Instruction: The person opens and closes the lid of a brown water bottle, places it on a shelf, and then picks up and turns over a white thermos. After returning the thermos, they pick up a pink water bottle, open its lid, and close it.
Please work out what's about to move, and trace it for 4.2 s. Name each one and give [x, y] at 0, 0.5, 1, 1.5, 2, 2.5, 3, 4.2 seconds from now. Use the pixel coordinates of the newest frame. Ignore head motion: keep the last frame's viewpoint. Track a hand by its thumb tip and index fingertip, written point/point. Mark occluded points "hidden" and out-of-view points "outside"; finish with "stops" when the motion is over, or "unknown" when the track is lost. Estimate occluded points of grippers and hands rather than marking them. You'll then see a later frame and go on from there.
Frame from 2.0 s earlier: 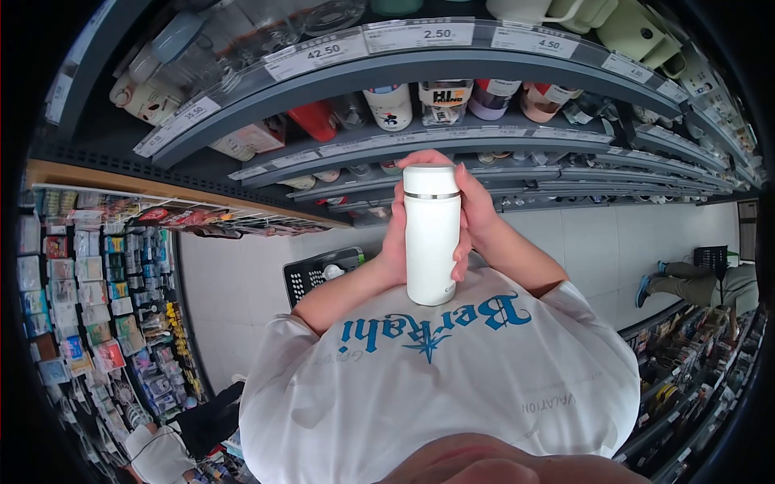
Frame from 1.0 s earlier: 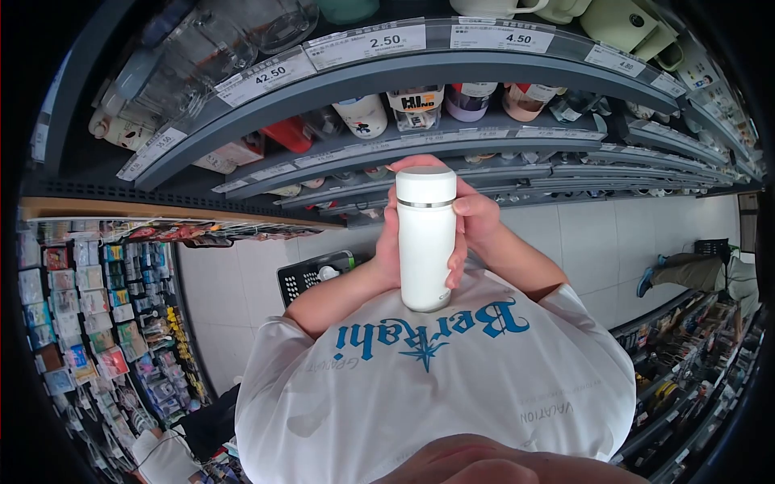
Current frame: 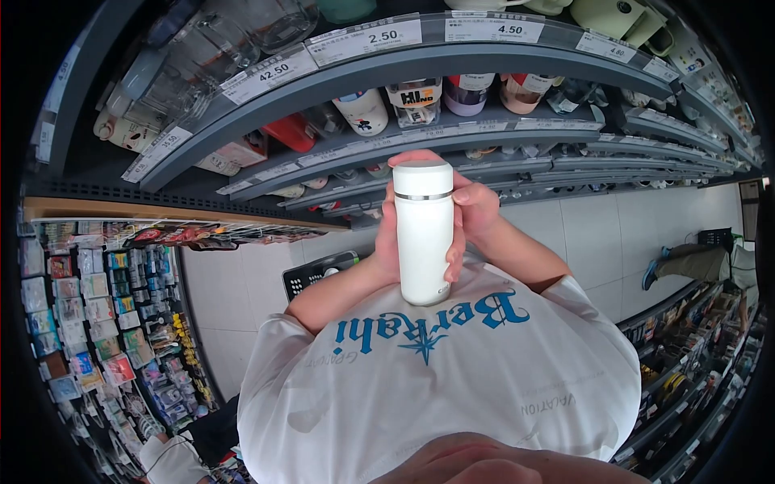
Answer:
white thermos: [424, 232] [428, 232] [425, 231] [419, 231] [417, 233] [421, 237] [423, 239] [443, 230]
left hand: [372, 197]/[456, 223] [375, 194]/[461, 222] [371, 193]/[459, 219] [365, 195]/[453, 220] [361, 199]/[451, 221] [367, 201]/[455, 226] [371, 205]/[457, 229] [393, 191]/[479, 222]

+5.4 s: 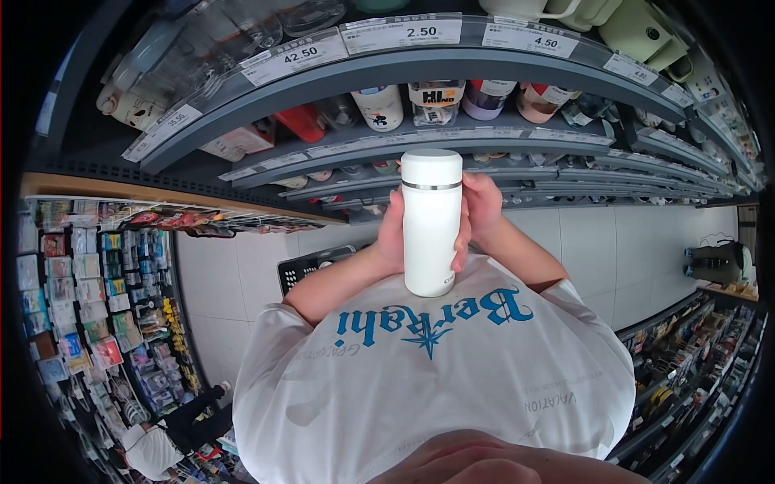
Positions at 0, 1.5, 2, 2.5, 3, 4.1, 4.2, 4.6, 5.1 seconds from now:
white thermos: [431, 223] [470, 193] [458, 189] [444, 187] [467, 185] [571, 183] [573, 183] [576, 179] [576, 173]
left hand: [376, 189]/[467, 210] [405, 198]/[483, 215] [399, 186]/[477, 209] [416, 215]/[478, 221] [434, 193]/[488, 216] [562, 192]/[580, 211] [568, 191]/[583, 210] [572, 188]/[587, 206] [570, 182]/[586, 200]
right hand: [469, 172]/[427, 178] [496, 180]/[459, 136] [457, 202]/[446, 145] [445, 165]/[433, 143] [474, 160]/[454, 153] [580, 168]/[556, 154] [580, 167]/[556, 153] [584, 163]/[560, 149] [584, 158]/[559, 145]

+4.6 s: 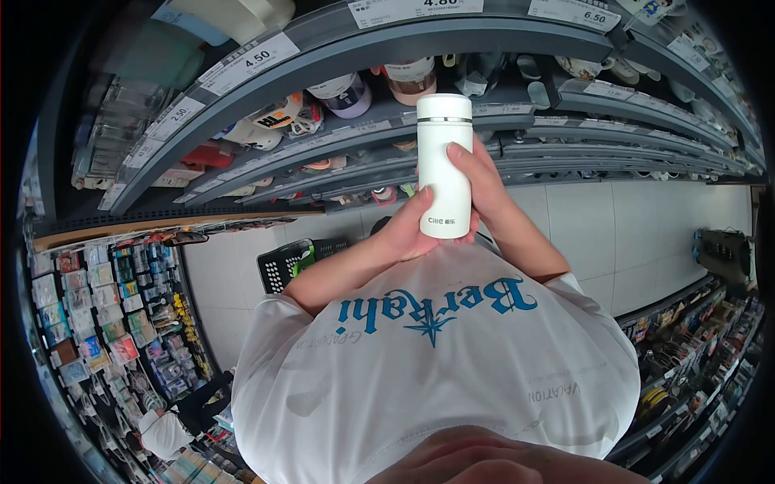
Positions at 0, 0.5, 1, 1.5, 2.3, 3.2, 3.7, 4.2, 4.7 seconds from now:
white thermos: [444, 166] [443, 159] [435, 162] [413, 173] [321, 193] [279, 229] [274, 232] [256, 241] [264, 240]
left hand: [418, 182]/[474, 196] [417, 174]/[473, 188] [409, 179]/[465, 194] [386, 192]/[446, 200] [298, 213]/[359, 214] [261, 253]/[317, 241] [252, 258]/[310, 244] [249, 262]/[306, 246] [257, 258]/[300, 249]
right hand: [447, 145]/[432, 130] [446, 138]/[430, 127] [437, 141]/[420, 130] [411, 153]/[399, 141] [313, 171]/[314, 167] [269, 224]/[273, 193] [264, 229]/[270, 195] [234, 226]/[230, 183] [247, 220]/[251, 182]

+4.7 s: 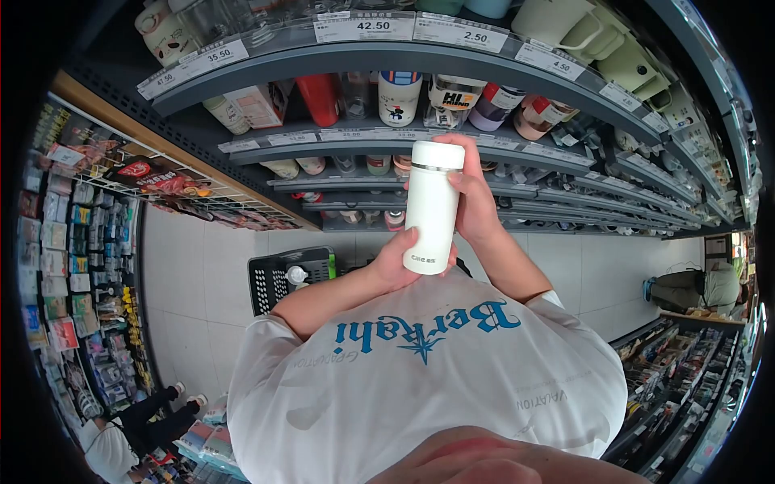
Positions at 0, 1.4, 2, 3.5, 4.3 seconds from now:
left hand: [409, 227]/[452, 229] [398, 224]/[450, 230] [393, 224]/[446, 231] [397, 231]/[451, 236] [395, 232]/[449, 235]

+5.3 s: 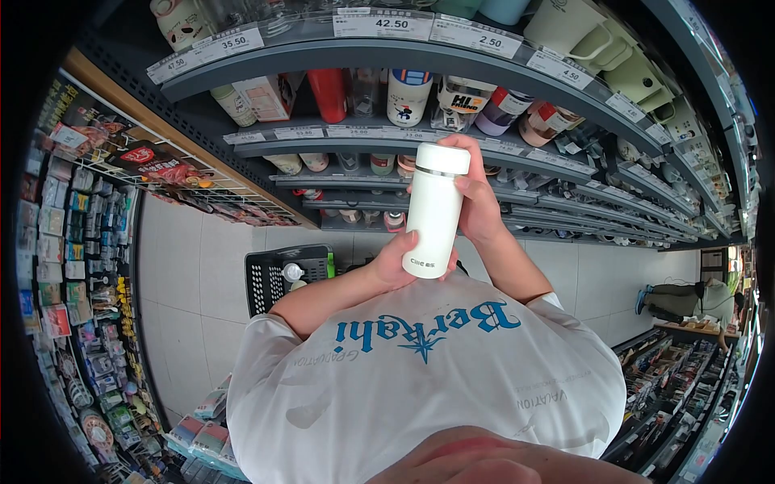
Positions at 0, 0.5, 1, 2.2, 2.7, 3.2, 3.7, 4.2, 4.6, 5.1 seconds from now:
white thermos: [435, 211] [439, 212] [439, 211] [434, 212] [430, 210] [425, 212] [421, 215] [425, 213] [436, 212] [463, 207]
left hand: [409, 230]/[457, 234] [421, 237]/[455, 228] [422, 239]/[454, 226] [411, 234]/[454, 233] [407, 231]/[452, 232] [402, 234]/[448, 231] [397, 238]/[445, 233] [402, 238]/[450, 233] [414, 235]/[459, 233] [443, 233]/[479, 230]
right hand: [458, 181]/[442, 144] [464, 184]/[445, 144] [465, 183]/[441, 143] [471, 181]/[442, 144] [470, 176]/[439, 140] [467, 177]/[433, 141] [461, 180]/[429, 144] [466, 178]/[433, 142] [480, 180]/[449, 143] [494, 180]/[475, 142]

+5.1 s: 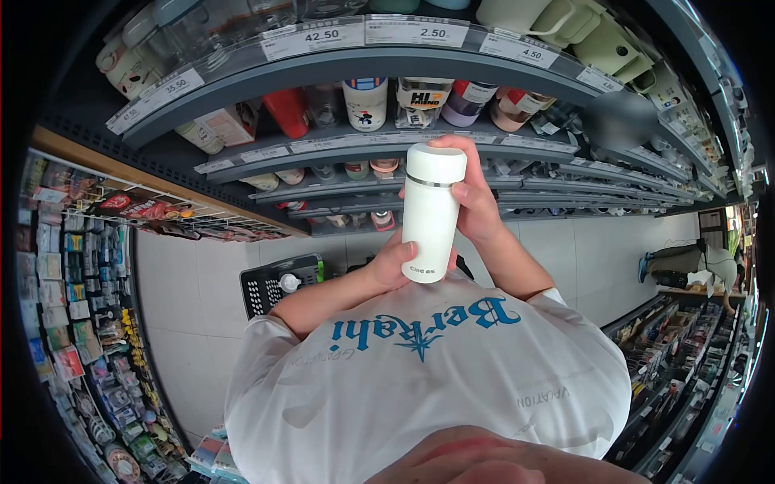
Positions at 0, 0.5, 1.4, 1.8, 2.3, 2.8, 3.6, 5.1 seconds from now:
white thermos: [430, 213] [502, 200] [588, 191] [593, 196] [585, 193] [592, 190] [602, 190] [587, 226]
left hand: [411, 243]/[454, 231] [493, 237]/[504, 223] [585, 230]/[567, 203] [589, 238]/[568, 205] [573, 240]/[558, 191] [574, 235]/[563, 184] [581, 229]/[575, 185] unknown
right hand: [457, 183]/[435, 142] [535, 182]/[505, 138] [618, 186]/[593, 142] [617, 205]/[600, 151] [606, 209]/[602, 157] [606, 203]/[623, 155] [621, 219]/[636, 147] [603, 175]/[568, 118]

